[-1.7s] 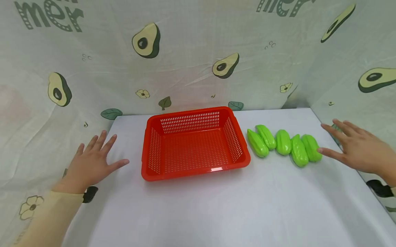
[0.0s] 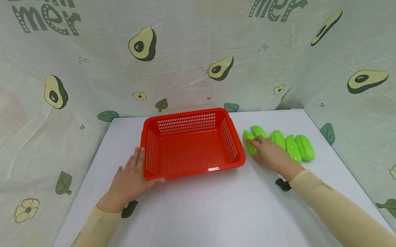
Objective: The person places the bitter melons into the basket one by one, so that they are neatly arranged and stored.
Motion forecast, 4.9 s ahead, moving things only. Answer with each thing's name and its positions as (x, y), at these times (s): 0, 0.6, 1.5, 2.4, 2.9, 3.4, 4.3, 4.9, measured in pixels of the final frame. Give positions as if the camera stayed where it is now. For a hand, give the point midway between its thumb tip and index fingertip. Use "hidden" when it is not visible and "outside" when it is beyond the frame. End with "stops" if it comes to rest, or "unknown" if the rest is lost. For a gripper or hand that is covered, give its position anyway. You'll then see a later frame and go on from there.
green bitter melon: (250, 143) (249, 146) (227, 127) (166, 144) (161, 149) stops
right hand: (252, 150) (253, 155) (229, 133) (164, 148) (160, 151) (165, 148) (262, 133) (261, 138)

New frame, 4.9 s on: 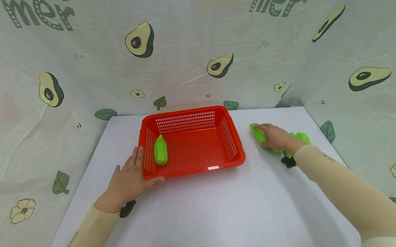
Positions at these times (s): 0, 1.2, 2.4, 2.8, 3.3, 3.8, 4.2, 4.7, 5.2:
green bitter melon: (259, 135) (257, 135) (264, 121) (242, 114) (202, 130) (185, 139) (179, 143) (174, 147) (172, 147)
right hand: (260, 136) (259, 139) (264, 124) (241, 117) (200, 132) (180, 140) (175, 144) (171, 149) (169, 148)

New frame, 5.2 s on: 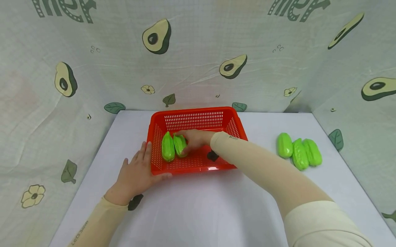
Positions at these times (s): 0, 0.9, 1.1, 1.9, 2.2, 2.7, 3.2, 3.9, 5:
green bitter melon: (285, 145) (285, 145) (285, 145) (285, 145) (285, 145) (279, 145) stops
right hand: (177, 146) (227, 127) (259, 124) (289, 139) (286, 142) (279, 145) (278, 146) stops

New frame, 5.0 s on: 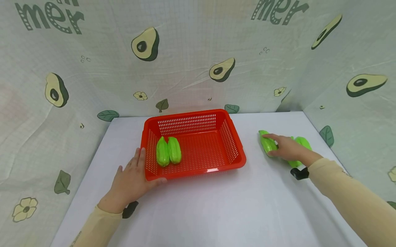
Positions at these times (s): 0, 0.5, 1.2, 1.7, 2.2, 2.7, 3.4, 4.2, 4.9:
green bitter melon: (268, 143) (270, 126) (219, 118) (201, 130) (192, 140) (189, 146) (185, 148) stops
right hand: (268, 145) (270, 129) (220, 122) (199, 134) (189, 142) (185, 147) (182, 148) (216, 134) (291, 144)

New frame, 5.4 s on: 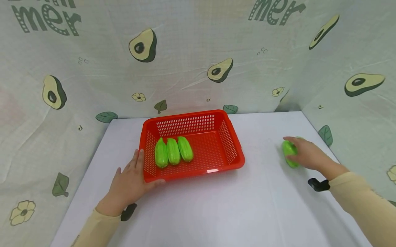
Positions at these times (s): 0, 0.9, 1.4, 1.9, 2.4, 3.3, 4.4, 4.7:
green bitter melon: (290, 153) (282, 151) (281, 151) (280, 147) (270, 129) (208, 131) (200, 141) (198, 144)
right hand: (289, 149) (283, 150) (281, 151) (281, 147) (271, 129) (206, 132) (196, 142) (195, 145)

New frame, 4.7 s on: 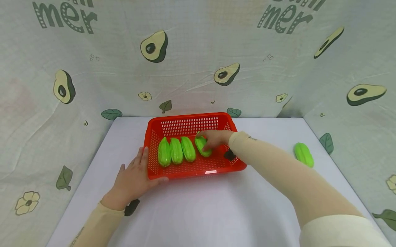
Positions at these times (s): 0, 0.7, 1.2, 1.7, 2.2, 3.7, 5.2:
green bitter melon: (304, 155) (304, 155) (304, 155) (304, 155) (304, 155) (307, 155) (272, 132)
right hand: (199, 146) (197, 146) (200, 142) (228, 125) (290, 135) (307, 156) (272, 130)

